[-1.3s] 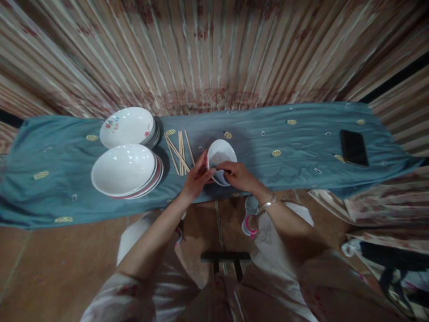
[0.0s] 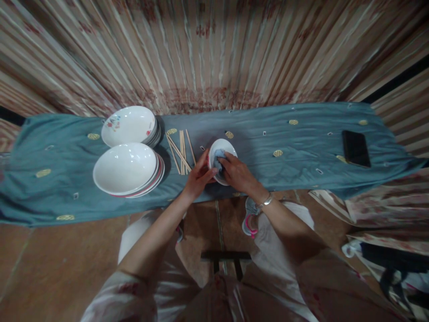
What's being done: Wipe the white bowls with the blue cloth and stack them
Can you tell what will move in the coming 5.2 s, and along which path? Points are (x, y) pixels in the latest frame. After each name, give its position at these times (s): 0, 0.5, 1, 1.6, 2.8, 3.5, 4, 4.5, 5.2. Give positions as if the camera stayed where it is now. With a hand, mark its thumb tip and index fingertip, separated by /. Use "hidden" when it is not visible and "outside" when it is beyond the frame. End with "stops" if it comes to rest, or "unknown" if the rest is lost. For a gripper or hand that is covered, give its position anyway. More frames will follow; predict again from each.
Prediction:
blue cloth: (220, 160) (226, 177) (223, 178) (218, 157) (231, 161) (231, 183) (221, 183) (217, 171) (217, 158)
left hand: (220, 168)/(209, 148) (215, 163)/(208, 149) (214, 163)/(207, 149) (215, 163)/(208, 148) (216, 163)/(209, 148) (216, 164)/(209, 148) (215, 163)/(209, 148) (209, 160)/(210, 150) (218, 167)/(209, 148)
right hand: (226, 170)/(216, 160) (228, 174)/(218, 174) (222, 175)/(213, 173) (220, 162)/(211, 150) (235, 161)/(231, 161) (226, 176)/(219, 178) (217, 184)/(212, 175) (209, 165)/(209, 166) (215, 153)/(213, 154)

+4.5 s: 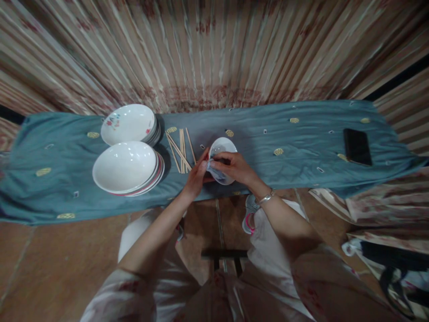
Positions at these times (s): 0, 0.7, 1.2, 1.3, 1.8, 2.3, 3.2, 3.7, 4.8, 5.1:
small white floral bowl: (223, 159) (223, 161) (223, 161) (223, 161) (223, 160) (223, 160) (223, 159) (223, 159) (216, 154) (215, 153)
blue cloth: (217, 170) (217, 157) (223, 155) (223, 155) (224, 170) (223, 172) (219, 159) (221, 167) (227, 168) (219, 169)
left hand: (209, 158)/(210, 148) (218, 166)/(209, 147) (219, 166)/(209, 147) (219, 165)/(209, 147) (219, 165)/(209, 146) (219, 165)/(209, 146) (219, 165)/(209, 146) (218, 165)/(209, 147) (209, 156)/(203, 146) (207, 154)/(203, 146)
right hand: (209, 164)/(209, 165) (215, 151)/(213, 153) (225, 154)/(222, 154) (226, 155)/(223, 156) (221, 169)/(219, 168) (215, 170)/(212, 170) (223, 163)/(215, 157) (224, 170)/(217, 166) (226, 158)/(224, 160) (218, 171)/(214, 162)

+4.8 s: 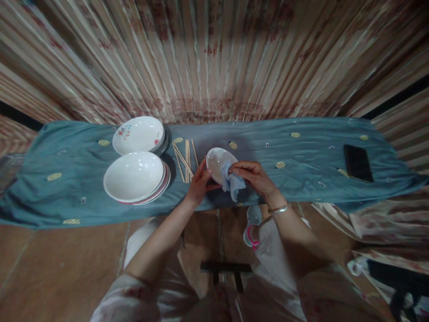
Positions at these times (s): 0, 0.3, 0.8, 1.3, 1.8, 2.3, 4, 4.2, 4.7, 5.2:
small white floral bowl: (221, 165) (219, 165) (225, 166) (226, 170) (224, 167) (220, 163) (222, 162) (222, 163) (224, 163) (227, 157)
blue cloth: (232, 181) (224, 181) (213, 179) (221, 151) (229, 160) (234, 170) (234, 177) (235, 177) (252, 154) (259, 150)
left hand: (214, 168)/(208, 157) (212, 166)/(208, 157) (207, 163)/(213, 158) (224, 176)/(217, 158) (218, 172)/(209, 157) (213, 168)/(203, 154) (221, 177)/(216, 159) (221, 178)/(219, 165) (230, 173)/(224, 176) (226, 157)/(218, 166)
right hand: (232, 171)/(229, 172) (223, 183)/(219, 174) (216, 180)/(211, 172) (222, 154)/(217, 146) (235, 157)/(233, 155) (239, 167)/(236, 169) (235, 177)/(226, 174) (235, 177)/(227, 174) (259, 156)/(254, 150) (268, 151)/(263, 146)

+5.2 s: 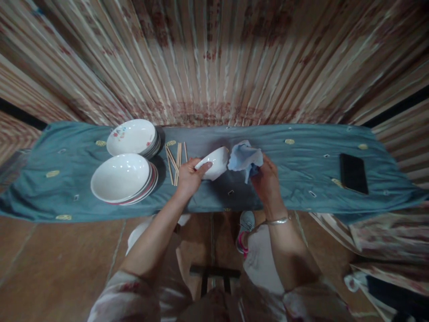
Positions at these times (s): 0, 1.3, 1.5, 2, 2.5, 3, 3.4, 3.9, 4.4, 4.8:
blue cloth: (245, 158) (210, 162) (215, 161) (221, 160) (229, 166) (231, 162) (231, 160) (217, 162) (220, 162) (210, 160)
left hand: (212, 164)/(204, 172) (206, 168)/(202, 174) (205, 168)/(202, 174) (201, 168)/(199, 173) (198, 165)/(200, 171) (202, 165)/(210, 169) (205, 167)/(208, 164) (200, 163)/(201, 162) (195, 160)/(199, 166) (193, 160)/(200, 164)
right hand: (253, 159)/(248, 154) (211, 169)/(207, 152) (216, 166)/(213, 149) (224, 163)/(221, 149) (231, 163)/(227, 155) (234, 159)/(231, 150) (235, 157)/(232, 146) (220, 164)/(218, 148) (224, 163)/(221, 148) (211, 166)/(207, 150)

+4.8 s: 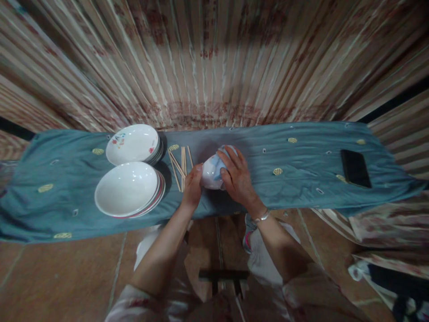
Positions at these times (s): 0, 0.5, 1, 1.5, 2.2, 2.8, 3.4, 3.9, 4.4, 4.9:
small white floral bowl: (216, 170) (219, 169) (217, 171) (218, 170) (217, 168) (224, 166) (228, 166) (221, 169) (217, 172) (218, 171)
blue cloth: (221, 164) (214, 165) (227, 165) (233, 165) (234, 171) (241, 163) (242, 160) (232, 162) (225, 165) (218, 166)
left hand: (203, 164)/(209, 168) (205, 164)/(210, 170) (203, 164)/(209, 173) (201, 164)/(206, 170) (201, 164)/(202, 168) (213, 170)/(216, 173) (215, 173)/(215, 165) (208, 166)/(211, 161) stops
right hand: (222, 170)/(216, 153) (208, 181)/(201, 165) (227, 169)/(225, 151) (236, 166)/(234, 152) (237, 166)/(233, 157) (244, 160)/(240, 149) (245, 159)/(242, 147) (234, 164)/(230, 149) (227, 169)/(220, 152) (215, 178)/(208, 160)

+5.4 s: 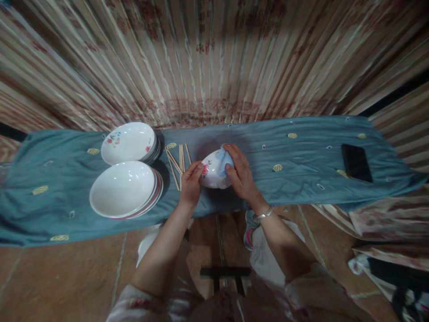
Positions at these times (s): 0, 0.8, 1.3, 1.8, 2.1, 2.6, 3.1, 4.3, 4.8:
small white floral bowl: (216, 170) (215, 167) (215, 166) (224, 164) (224, 164) (219, 166) (215, 166) (211, 164) (207, 166)
blue cloth: (225, 163) (233, 163) (233, 165) (240, 158) (239, 156) (232, 156) (224, 153) (229, 158) (226, 161)
left hand: (205, 163)/(206, 166) (201, 162)/(199, 166) (200, 162)/(199, 165) (210, 166)/(209, 172) (211, 167)/(210, 169) (206, 162)/(205, 166) (206, 163)/(206, 166) (197, 161)/(197, 165) (193, 164)/(196, 159)
right hand: (227, 165)/(223, 147) (234, 162)/(231, 149) (234, 162)/(230, 151) (242, 154)/(235, 143) (241, 154)/(235, 143) (235, 158)/(233, 142) (223, 167)/(215, 149) (231, 157)/(226, 148) (224, 164)/(222, 153)

